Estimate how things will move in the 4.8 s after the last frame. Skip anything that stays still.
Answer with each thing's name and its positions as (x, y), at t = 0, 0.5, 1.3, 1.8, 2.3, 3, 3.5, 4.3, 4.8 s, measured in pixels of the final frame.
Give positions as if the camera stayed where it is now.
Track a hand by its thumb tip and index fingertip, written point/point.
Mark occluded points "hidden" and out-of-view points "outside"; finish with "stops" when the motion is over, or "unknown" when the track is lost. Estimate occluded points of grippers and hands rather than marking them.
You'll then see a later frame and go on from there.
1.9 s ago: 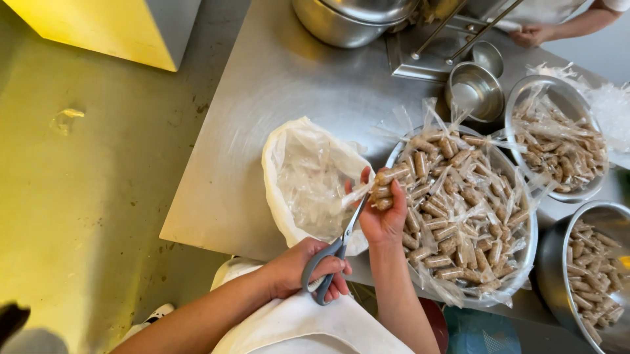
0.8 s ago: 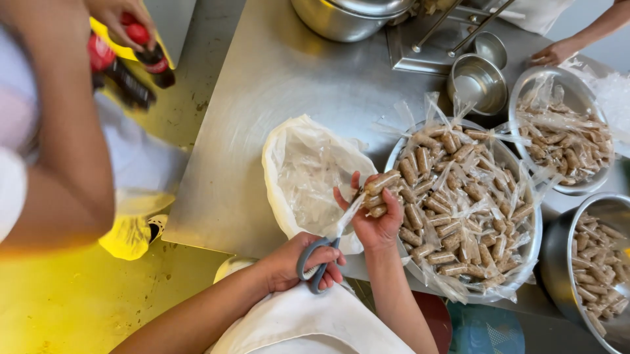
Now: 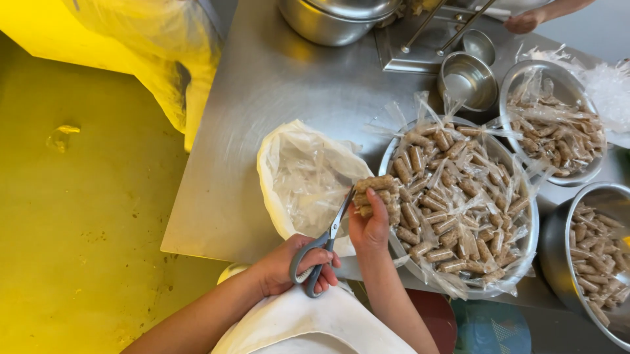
grey-handled scissors: (328, 239) (335, 235) (316, 216) (312, 201) (353, 160) (312, 217) (324, 214) (326, 206) (328, 205)
left hand: (332, 254)/(336, 266) (338, 251)/(341, 265) (324, 225)/(327, 237) (323, 206)/(325, 217) (361, 163)/(367, 181) (318, 231)/(322, 240) (329, 225)/(334, 235) (333, 218)/(335, 227) (336, 220)/(335, 229)
right hand: (369, 190)/(375, 182) (374, 198)/(380, 191) (450, 216)/(448, 206) (426, 228)/(430, 208) (431, 237)/(435, 213) (485, 212)/(485, 204) (433, 218)/(423, 199) (417, 220)/(428, 197) (417, 207)/(436, 187)

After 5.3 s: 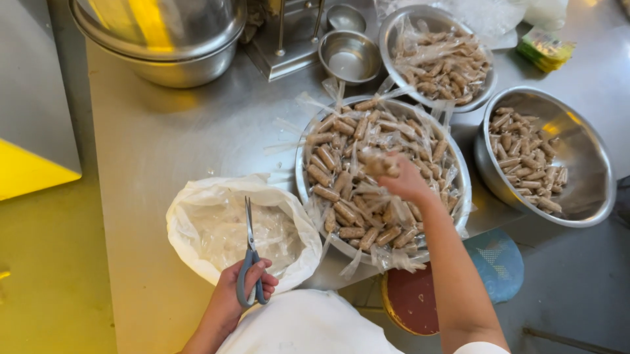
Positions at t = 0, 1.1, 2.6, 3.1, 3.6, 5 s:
bunch of plastic-wrapped sausages: (379, 164) (369, 187) (363, 169) (364, 170) (364, 170) (393, 173)
left hand: (262, 263)/(270, 268) (263, 260)/(265, 272) (266, 267)/(265, 276) (257, 271)/(255, 282) (260, 271)/(257, 280) (265, 271)/(262, 279)
right hand: (377, 180)/(376, 170) (365, 199)/(373, 178) (362, 188)/(367, 161) (364, 187)/(371, 175) (365, 193)/(370, 175) (379, 189)/(393, 169)

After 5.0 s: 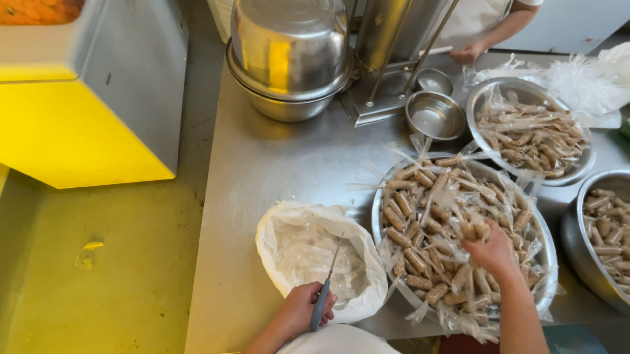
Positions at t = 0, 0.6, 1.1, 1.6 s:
grey-handled scissors: (327, 282) (331, 285) (350, 295) (331, 306)
bunch of plastic-wrapped sausages: (474, 230) (442, 222) (453, 231) (381, 262)
left hand: (336, 297)/(332, 303) (339, 299)/(333, 304) (358, 314)/(357, 300) (327, 330)/(321, 330)
right hand: (458, 243)/(474, 226) (440, 238)/(449, 215) (432, 239)/(435, 230) (376, 279)/(372, 264)

